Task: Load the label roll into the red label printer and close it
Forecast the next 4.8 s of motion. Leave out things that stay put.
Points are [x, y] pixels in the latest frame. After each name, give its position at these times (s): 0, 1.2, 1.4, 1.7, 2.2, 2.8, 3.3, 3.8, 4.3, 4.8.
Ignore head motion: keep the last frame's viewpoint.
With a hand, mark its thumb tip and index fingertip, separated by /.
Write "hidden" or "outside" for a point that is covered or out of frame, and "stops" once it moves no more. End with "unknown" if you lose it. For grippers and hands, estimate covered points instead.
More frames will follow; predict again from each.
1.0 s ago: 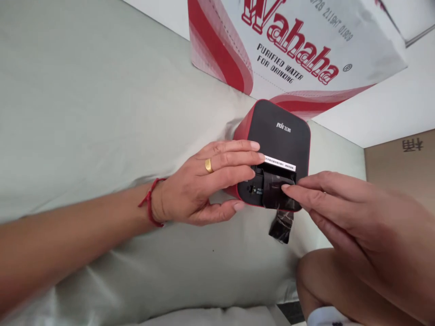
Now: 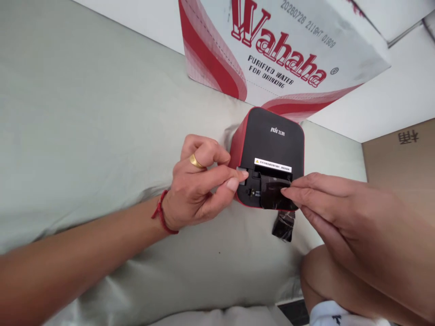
red label printer with black lid: [269, 158] [274, 153] [274, 156] [275, 155] [273, 157] [272, 155] [272, 153] [267, 148] [272, 152] [273, 160]
black label roll with white core: [275, 192] [289, 157] [301, 165] [309, 171] [314, 172] stops
black label roll with white core: [283, 225] [283, 225] [283, 225] [283, 225] [283, 225] [306, 177] [290, 160] [269, 142] [268, 158] [268, 158]
left hand: [230, 176]/[248, 179] [248, 211]/[250, 180] [246, 207]/[254, 182] [248, 210]/[251, 182] [247, 209]/[253, 182] [249, 209]/[252, 182] [247, 207]/[254, 182] [246, 207]/[269, 206] [243, 203]/[265, 199] [243, 203]/[265, 201]
right hand: [310, 220]/[277, 210] [299, 168]/[291, 152] unknown

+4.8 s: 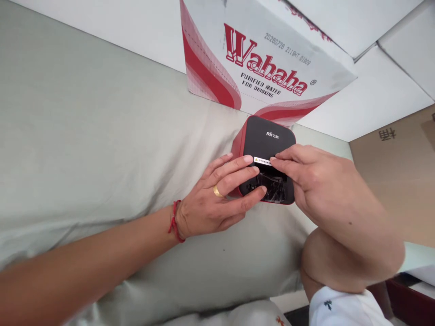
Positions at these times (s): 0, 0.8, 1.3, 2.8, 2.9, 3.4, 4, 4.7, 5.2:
black label roll with white core: [302, 165] [302, 165] [302, 165] [302, 165] [302, 165] [299, 164] [296, 162] [267, 145] [259, 158]
black label roll with white core: [271, 186] [270, 182] hidden hidden [316, 193] [301, 164] [272, 215] stops
left hand: [243, 198]/[262, 194] [222, 179]/[246, 170] [219, 167]/[244, 175] [223, 179]/[250, 171] [223, 179]/[250, 171] [223, 178]/[250, 171] [225, 178]/[250, 172] [227, 182]/[250, 177] [234, 190]/[258, 188]
right hand: [292, 171]/[269, 178] [304, 211]/[265, 204] unknown

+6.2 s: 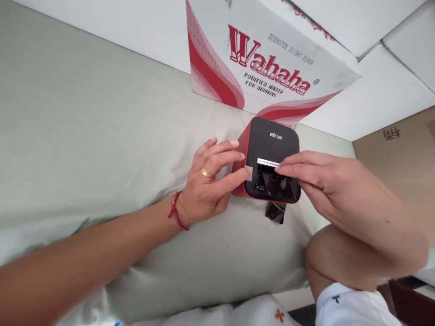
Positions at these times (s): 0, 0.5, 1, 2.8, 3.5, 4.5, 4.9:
black label roll with white core: [275, 184] [272, 187] [267, 161] hidden [317, 191] [309, 207] [309, 207]
black label roll with white core: [275, 212] [275, 212] [275, 212] [275, 212] [275, 212] [281, 223] [349, 198]
right hand: [303, 173]/[273, 177] [304, 190]/[277, 194] [294, 160]/[271, 156] unknown

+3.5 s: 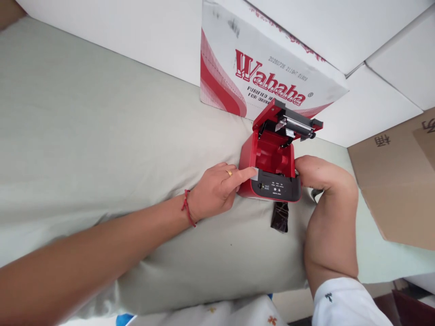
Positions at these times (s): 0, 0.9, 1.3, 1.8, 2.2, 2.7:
black label roll with white core: [314, 192] [305, 175] stops
black label roll with white core: [279, 216] [281, 218] [334, 186] [272, 153] stops
left hand: [232, 180]/[258, 174] [233, 180]/[258, 173] [233, 180]/[258, 173] [251, 199]/[274, 197] [251, 201]/[279, 192] [263, 207]/[279, 194]
right hand: [298, 183]/[295, 184] [293, 185]/[290, 186] [331, 190]/[319, 182] [275, 159]/[268, 151] [278, 158]/[272, 152] [271, 155]/[262, 147]

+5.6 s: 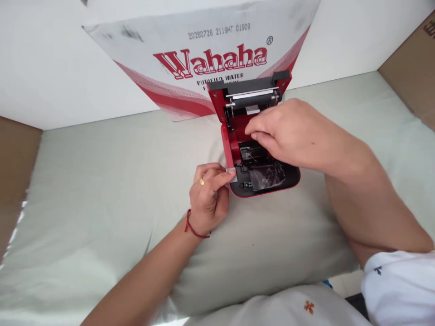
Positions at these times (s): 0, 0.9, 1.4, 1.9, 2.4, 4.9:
black label roll with white core: hidden [312, 141] [301, 162] [278, 201] [259, 141] [256, 175]
black label roll with white core: [253, 152] [358, 109] [323, 130] stops
left hand: [226, 179]/[237, 175] [229, 185]/[238, 171] [229, 185]/[240, 170] [231, 186]/[239, 172] [228, 184]/[239, 170] [226, 180]/[236, 165]
right hand: [257, 136]/[251, 145] [344, 114]/[344, 106] unknown

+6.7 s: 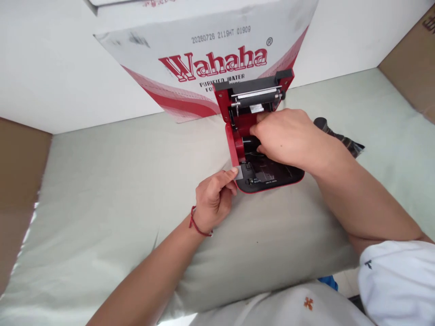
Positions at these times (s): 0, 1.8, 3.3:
black label roll with white core: [253, 145] [310, 189] [310, 189]
black label roll with white core: [325, 128] [275, 146] [261, 169]
left hand: [230, 182]/[240, 170] [227, 180]/[241, 170] [224, 181]/[224, 156]
right hand: [264, 141]/[257, 140] [276, 143]/[272, 140] [281, 145]/[279, 159]

